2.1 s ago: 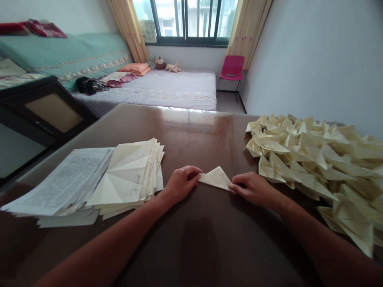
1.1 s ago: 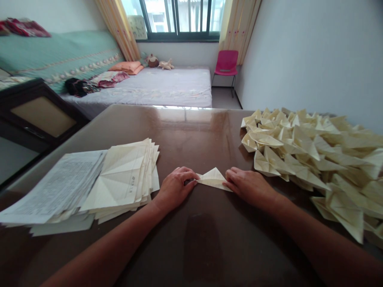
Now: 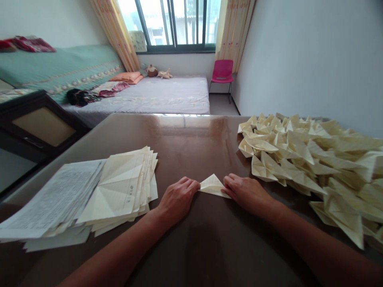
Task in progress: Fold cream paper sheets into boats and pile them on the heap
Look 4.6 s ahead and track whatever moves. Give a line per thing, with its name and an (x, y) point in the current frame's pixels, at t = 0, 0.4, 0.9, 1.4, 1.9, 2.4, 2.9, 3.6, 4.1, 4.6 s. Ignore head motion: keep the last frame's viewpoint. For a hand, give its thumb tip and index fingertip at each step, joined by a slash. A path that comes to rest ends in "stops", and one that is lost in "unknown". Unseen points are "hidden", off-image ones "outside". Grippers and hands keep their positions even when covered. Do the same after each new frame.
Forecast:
folded cream paper: (213, 186) (213, 185) (213, 186) (212, 186) (213, 186) (213, 187) (214, 186) (211, 184) (210, 185) (213, 194)
left hand: (198, 189)/(198, 193) (197, 189)/(197, 191) (199, 189)/(200, 190) (197, 186)/(197, 188) (198, 184)/(198, 186) (200, 190)/(198, 191) (199, 187)/(200, 186) (197, 186)/(201, 184) (199, 183)/(205, 184) (204, 191)/(209, 191)
right hand: (222, 188)/(229, 189) (223, 189)/(229, 189) (223, 189)/(229, 189) (223, 188)/(229, 189) (223, 188)/(229, 188) (226, 193)/(230, 191) (227, 194)/(227, 195) (225, 189)/(225, 189) (225, 188)/(222, 184) (215, 209)/(206, 181)

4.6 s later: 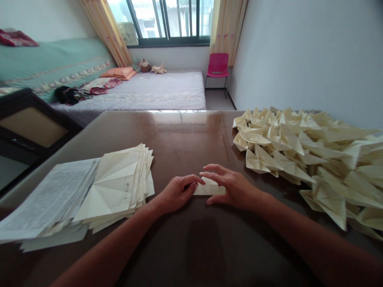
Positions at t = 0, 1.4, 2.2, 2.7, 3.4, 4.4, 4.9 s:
folded cream paper: (208, 187) (196, 173) (196, 177) (205, 182) (204, 184) (208, 184) (206, 188)
left hand: (199, 185)/(204, 185) (187, 171)/(187, 164) (199, 183)/(196, 165) (201, 189)/(204, 168) (195, 185)/(195, 185) (203, 200)/(210, 184) (201, 197)/(207, 187)
right hand: (210, 201)/(201, 175) (209, 184)/(206, 187) (207, 185)/(204, 174) (210, 184)/(203, 163) (216, 185)/(208, 186) (217, 179)/(205, 179) (214, 180)/(199, 173)

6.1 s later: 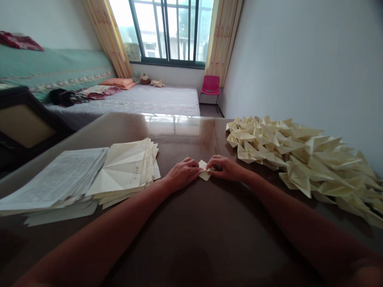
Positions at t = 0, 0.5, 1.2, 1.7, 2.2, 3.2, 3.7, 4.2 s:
folded cream paper: (204, 171) (203, 170) (204, 170) (205, 169) (205, 181) (204, 167) stops
left hand: (201, 173)/(204, 174) (197, 165)/(198, 163) (194, 173)/(202, 167) (191, 174)/(199, 170) (201, 175)/(201, 171) (199, 172)/(201, 169) (199, 171)/(201, 170) (199, 170)/(202, 163)
right hand: (210, 173)/(208, 170) (209, 164)/(208, 163) (212, 170)/(206, 168) (216, 169)/(214, 171) (209, 176)/(209, 172) (210, 170)/(209, 169) (212, 172)/(209, 175) (209, 169)/(208, 166)

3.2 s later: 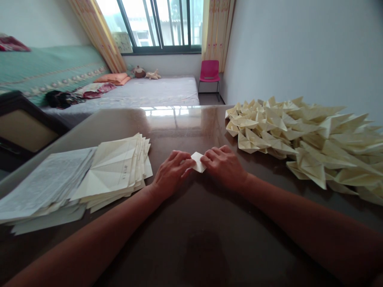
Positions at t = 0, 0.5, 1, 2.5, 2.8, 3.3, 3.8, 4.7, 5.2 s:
folded cream paper: (198, 162) (199, 165) (198, 164) (197, 165) (197, 165) (195, 162) (197, 167) (196, 167) (199, 170)
left hand: (192, 168)/(195, 165) (193, 167)/(196, 165) (193, 165)/(197, 157) (186, 175)/(188, 174) (191, 170)/(189, 171) (194, 166)/(194, 162) (195, 167)/(197, 164) (192, 168)/(196, 156) (191, 172)/(194, 169)
right hand: (205, 164)/(204, 164) (207, 167)/(205, 169) (205, 163)/(204, 160) (211, 175)/(209, 176) (200, 170)/(198, 157) (198, 168)/(198, 161) (199, 169)/(192, 167) (199, 168)/(194, 160) (204, 168)/(200, 164)

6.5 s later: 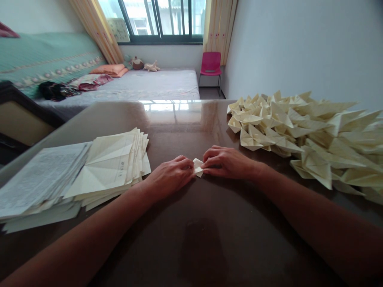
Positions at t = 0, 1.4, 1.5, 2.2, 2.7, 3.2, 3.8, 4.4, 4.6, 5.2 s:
folded cream paper: (198, 167) (199, 167) (199, 167) (199, 169) (199, 169) (198, 166) (195, 167) (197, 149) stops
left hand: (195, 174)/(195, 177) (196, 175)/(197, 168) (197, 172)/(197, 171) (198, 171)/(195, 167) (197, 165)/(197, 163) (195, 160)/(195, 160) (192, 158)/(194, 159) (182, 148)/(181, 150) (192, 159)/(187, 145) (190, 155)/(187, 156)
right hand: (207, 172)/(204, 171) (208, 182)/(199, 171) (206, 179)/(200, 173) (200, 171)/(198, 163) (199, 167)/(200, 167) (199, 159)/(199, 164) (199, 160)/(198, 161) (210, 141)/(213, 144) (207, 147)/(210, 148) (208, 145)/(210, 146)

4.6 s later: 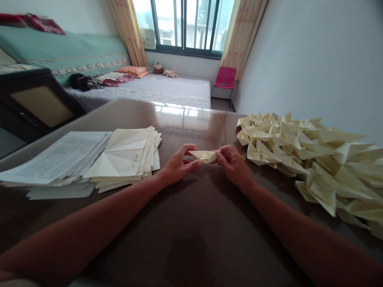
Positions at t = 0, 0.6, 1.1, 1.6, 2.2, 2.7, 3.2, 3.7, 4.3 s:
folded cream paper: (205, 155) (206, 154) (205, 162) (205, 161) (201, 161) (202, 162) (206, 152) (257, 120) (252, 117)
left hand: (200, 162)/(198, 148) (200, 158)/(196, 159) (204, 165)/(199, 164) (203, 164)/(196, 161) (197, 167)/(196, 155) (193, 160)/(192, 159) (191, 155)/(195, 145) (194, 165)/(202, 161) (191, 165)/(199, 166)
right hand: (217, 154)/(218, 155) (218, 151)/(219, 153) (206, 169)/(206, 164) (208, 166)/(207, 164) (210, 165)/(207, 163) (214, 163)/(214, 163) (215, 156)/(214, 157) (264, 120)/(262, 119) (254, 115)/(258, 114)

